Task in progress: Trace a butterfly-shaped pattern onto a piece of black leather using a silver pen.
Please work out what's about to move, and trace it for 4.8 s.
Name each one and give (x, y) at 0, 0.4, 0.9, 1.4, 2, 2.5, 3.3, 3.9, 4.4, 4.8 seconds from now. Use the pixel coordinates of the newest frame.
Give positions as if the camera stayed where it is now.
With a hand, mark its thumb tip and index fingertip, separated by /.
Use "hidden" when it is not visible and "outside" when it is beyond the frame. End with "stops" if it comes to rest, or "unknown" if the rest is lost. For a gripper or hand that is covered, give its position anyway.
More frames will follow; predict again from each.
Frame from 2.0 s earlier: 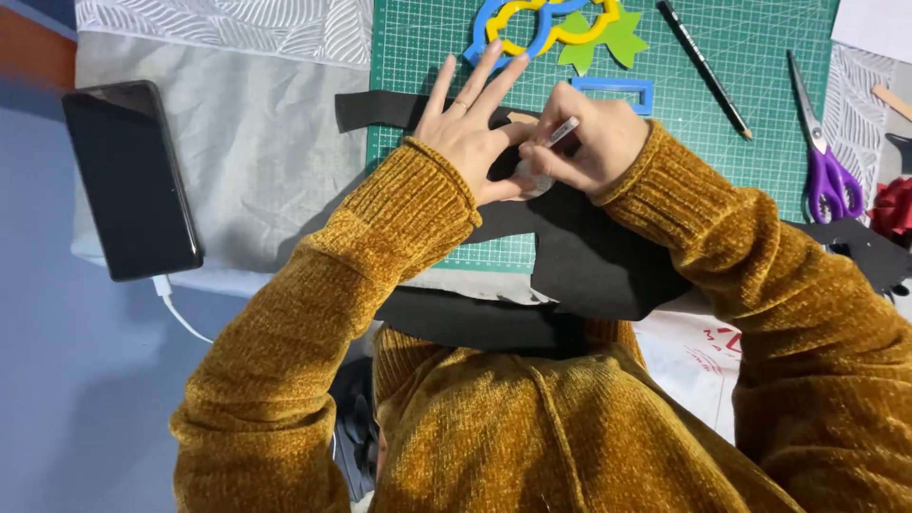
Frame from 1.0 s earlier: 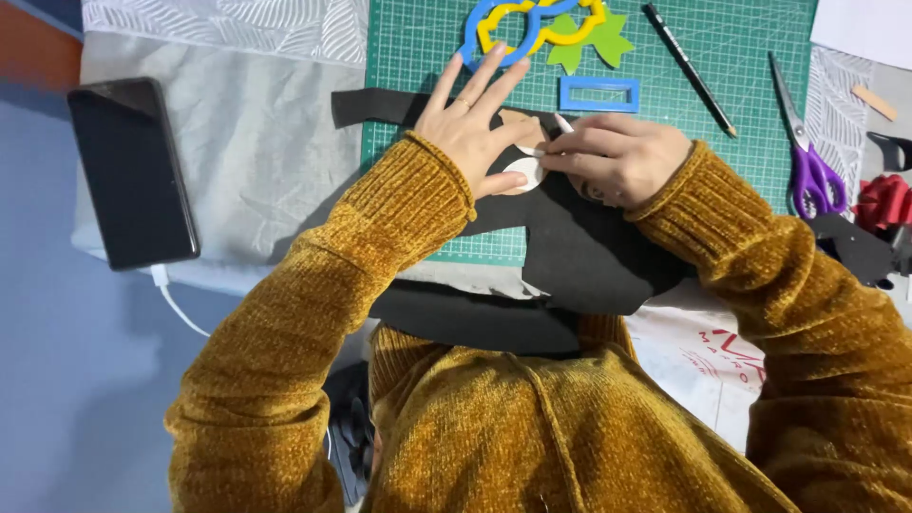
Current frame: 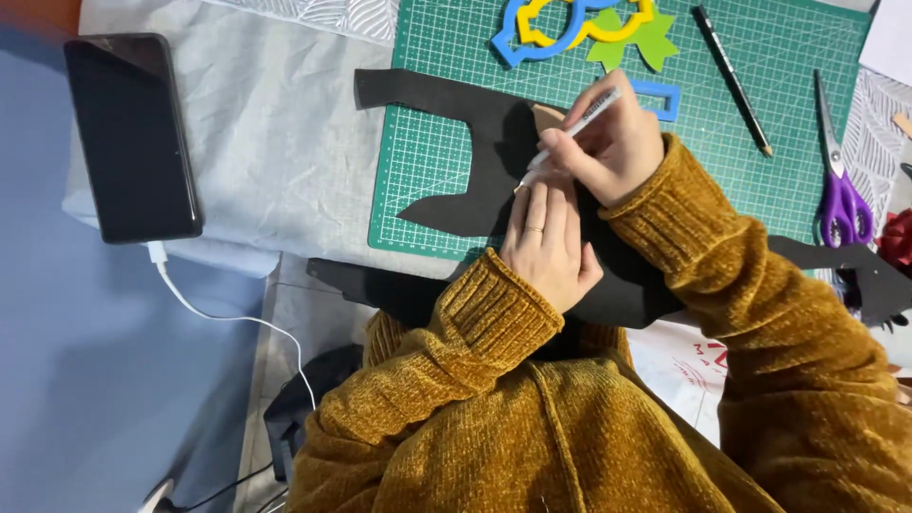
silver pen: (576, 128) (569, 140) (556, 137) (559, 150) (557, 170) (556, 161) (587, 172) (576, 183) (589, 175) (597, 167)
left hand: (589, 245)/(568, 190) (591, 248)/(570, 188) (592, 248)/(569, 190) (592, 248)/(569, 189) (594, 250)/(578, 202) (585, 236)/(574, 196) (549, 168)/(564, 163) (542, 174)/(550, 169) (546, 178)/(548, 171) (549, 189)/(555, 176)
right hand: (546, 135)/(579, 113) (539, 144)/(570, 126) (528, 155)/(556, 133) (529, 160)/(557, 144) (532, 183)/(545, 169) (531, 171)/(550, 151) (563, 172)/(596, 160) (551, 180)/(583, 171) (563, 175)/(595, 165) (574, 172)/(607, 156)

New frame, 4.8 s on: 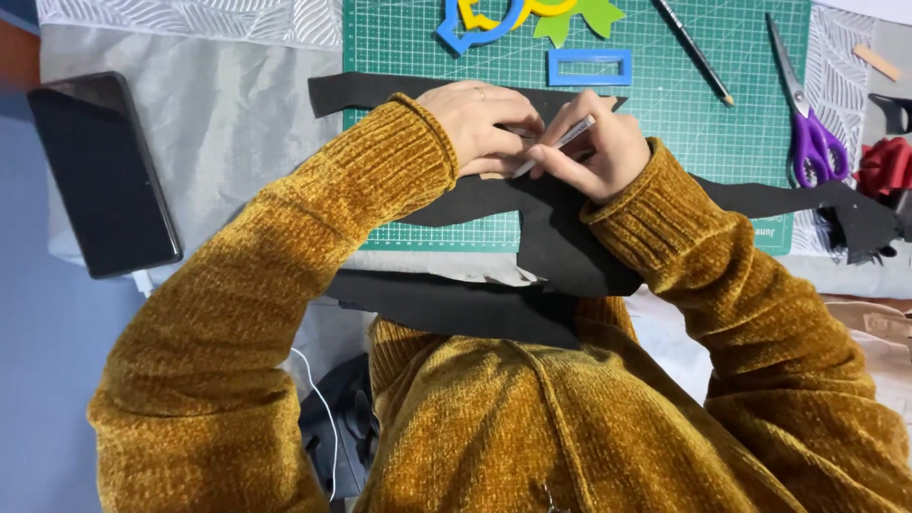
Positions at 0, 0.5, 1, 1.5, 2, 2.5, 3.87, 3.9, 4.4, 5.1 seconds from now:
silver pen: (556, 145) (568, 145) (585, 126) (588, 125) (592, 116) (623, 163) (581, 141) (582, 140) (580, 138) (594, 151)
left hand: (512, 173)/(516, 159) (509, 170)/(520, 155) (506, 172)/(523, 153) (503, 170)/(521, 153) (506, 169)/(524, 150) (502, 168)/(553, 146) (602, 221)/(571, 167) (602, 221)/(571, 167) (597, 216)/(571, 167) (590, 211)/(571, 166)
right hand: (534, 153)/(564, 133) (542, 151)/(575, 134) (559, 128)/(591, 111) (564, 125)/(598, 109) (569, 113)/(599, 100) (612, 165)/(602, 161) (556, 140)/(581, 135) (556, 139)/(582, 135) (554, 137)/(577, 135) (565, 154)/(590, 147)

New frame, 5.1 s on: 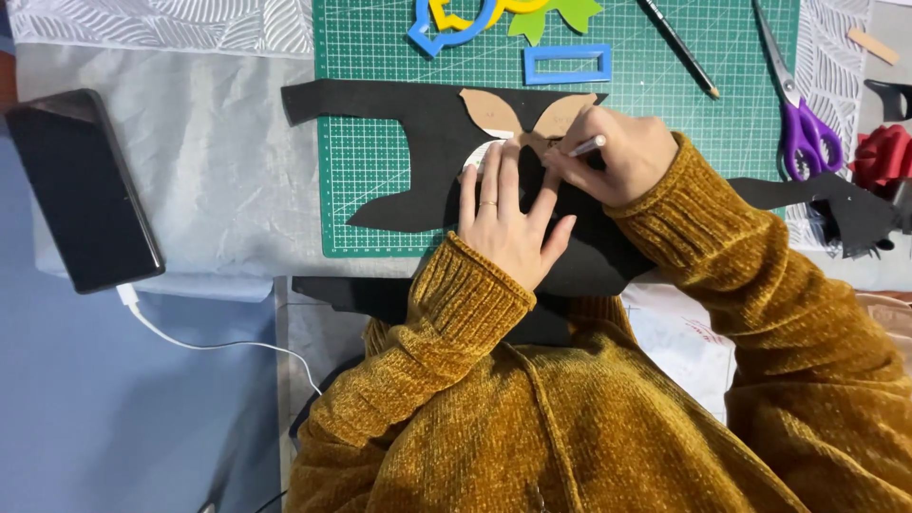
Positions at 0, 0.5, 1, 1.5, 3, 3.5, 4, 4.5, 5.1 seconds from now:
silver pen: (579, 150) (584, 149) (595, 162) (595, 158) (627, 163) (631, 163) (634, 161) (650, 153) (668, 140)
left hand: (576, 212)/(555, 167) (541, 167)/(544, 146) (521, 170)/(544, 141) (522, 176)/(546, 141) (536, 197)/(558, 147) (538, 201)/(572, 153) (541, 207)/(570, 152) (574, 192)/(572, 160) (573, 165)/(582, 98)
right hand: (549, 154)/(574, 147) (555, 157)/(577, 149) (562, 163)/(582, 158) (565, 162)/(586, 157) (592, 159)/(617, 160) (599, 159)/(624, 159) (605, 154)/(636, 152) (623, 146)/(656, 142) (641, 138)/(671, 124)

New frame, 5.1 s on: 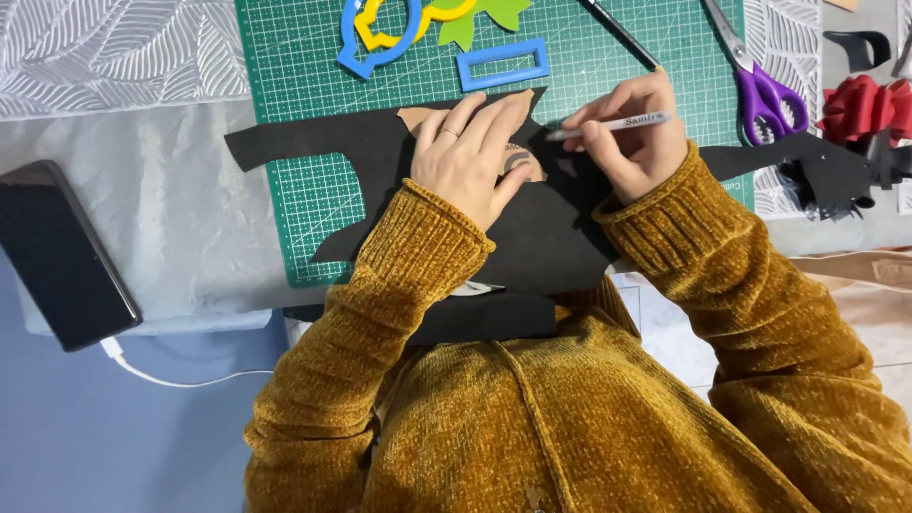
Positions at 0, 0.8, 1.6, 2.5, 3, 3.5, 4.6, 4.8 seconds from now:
silver pen: (613, 125) (582, 151) (548, 120) (572, 145) (568, 137) (543, 122) (576, 68) (575, 69)
left hand: (526, 162)/(520, 95) (522, 162)/(507, 80) (518, 170)/(500, 80) (523, 166)/(496, 77) (520, 169)/(497, 80) (521, 171)/(503, 86) (528, 161)/(519, 123) (529, 161)/(518, 122)
right hand: (586, 127)/(612, 108) (553, 155)/(580, 144) (516, 128)/(543, 113) (543, 145)/(572, 138) (538, 140)/(565, 132) (512, 128)/(537, 116) (549, 59)/(578, 58) (549, 60)/(577, 59)

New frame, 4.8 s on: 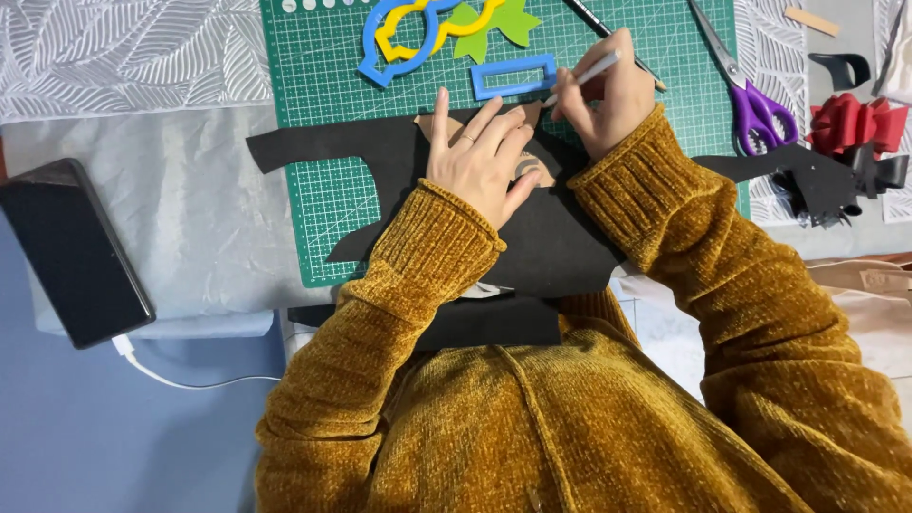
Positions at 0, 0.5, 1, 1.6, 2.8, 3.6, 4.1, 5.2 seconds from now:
silver pen: (584, 78) (565, 132) (578, 105) (619, 74) (767, 234) (616, 292) (637, 274) (664, 194)
cardboard butterfly template: (487, 148) (487, 148) (487, 148) (493, 167) (324, 233) (511, 278) (540, 268) (547, 188)
black leather sheet: (517, 211) (517, 211) (517, 211) (517, 211) (517, 211) (517, 211) (517, 211) (463, 175)
left hand: (538, 165)/(528, 128) (530, 173)/(522, 132) (543, 169)/(528, 132) (565, 237)/(535, 183) (322, 280)/(284, 267) (488, 311)/(461, 287) (514, 301)/(489, 273) (427, 214)/(409, 185)
right hand: (559, 69)/(587, 69) (526, 135)/(557, 126) (551, 102)/(579, 97) (601, 67)/(625, 55) (766, 219)/(745, 214) (560, 323)/(570, 275) (571, 291)/(582, 255) (581, 223)/(593, 186)

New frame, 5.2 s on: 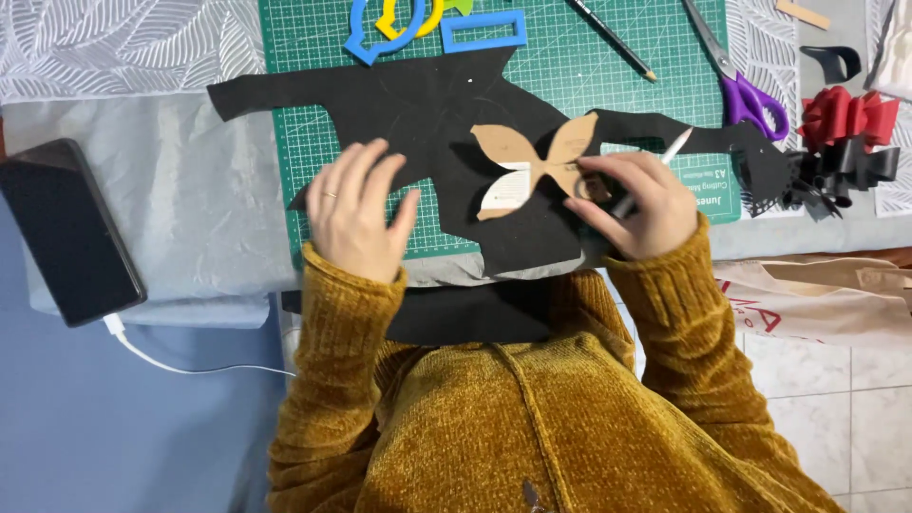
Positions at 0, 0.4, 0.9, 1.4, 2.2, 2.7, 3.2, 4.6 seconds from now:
silver pen: (654, 171) (646, 166) (665, 178) (650, 186) (700, 154) (635, 148) (636, 147) (628, 111)
cardboard butterfly template: (540, 167) (520, 180) (520, 180) (512, 184) (513, 187) (512, 187) (510, 188) (501, 186)
left hand: (421, 190)/(404, 160) (509, 229)/(473, 183) (490, 225)/(471, 203) (477, 222)/(463, 200) (476, 224)/(462, 199) (476, 221)/(462, 197) (482, 224)/(462, 202) (564, 217)/(531, 161)
right hand: (573, 201)/(585, 164) (558, 205)/(564, 169) (584, 211)/(600, 175) (577, 218)/(581, 196) (619, 176)/(622, 156) (554, 211)/(554, 167) (553, 217)/(554, 168) (635, 89)/(615, 109)

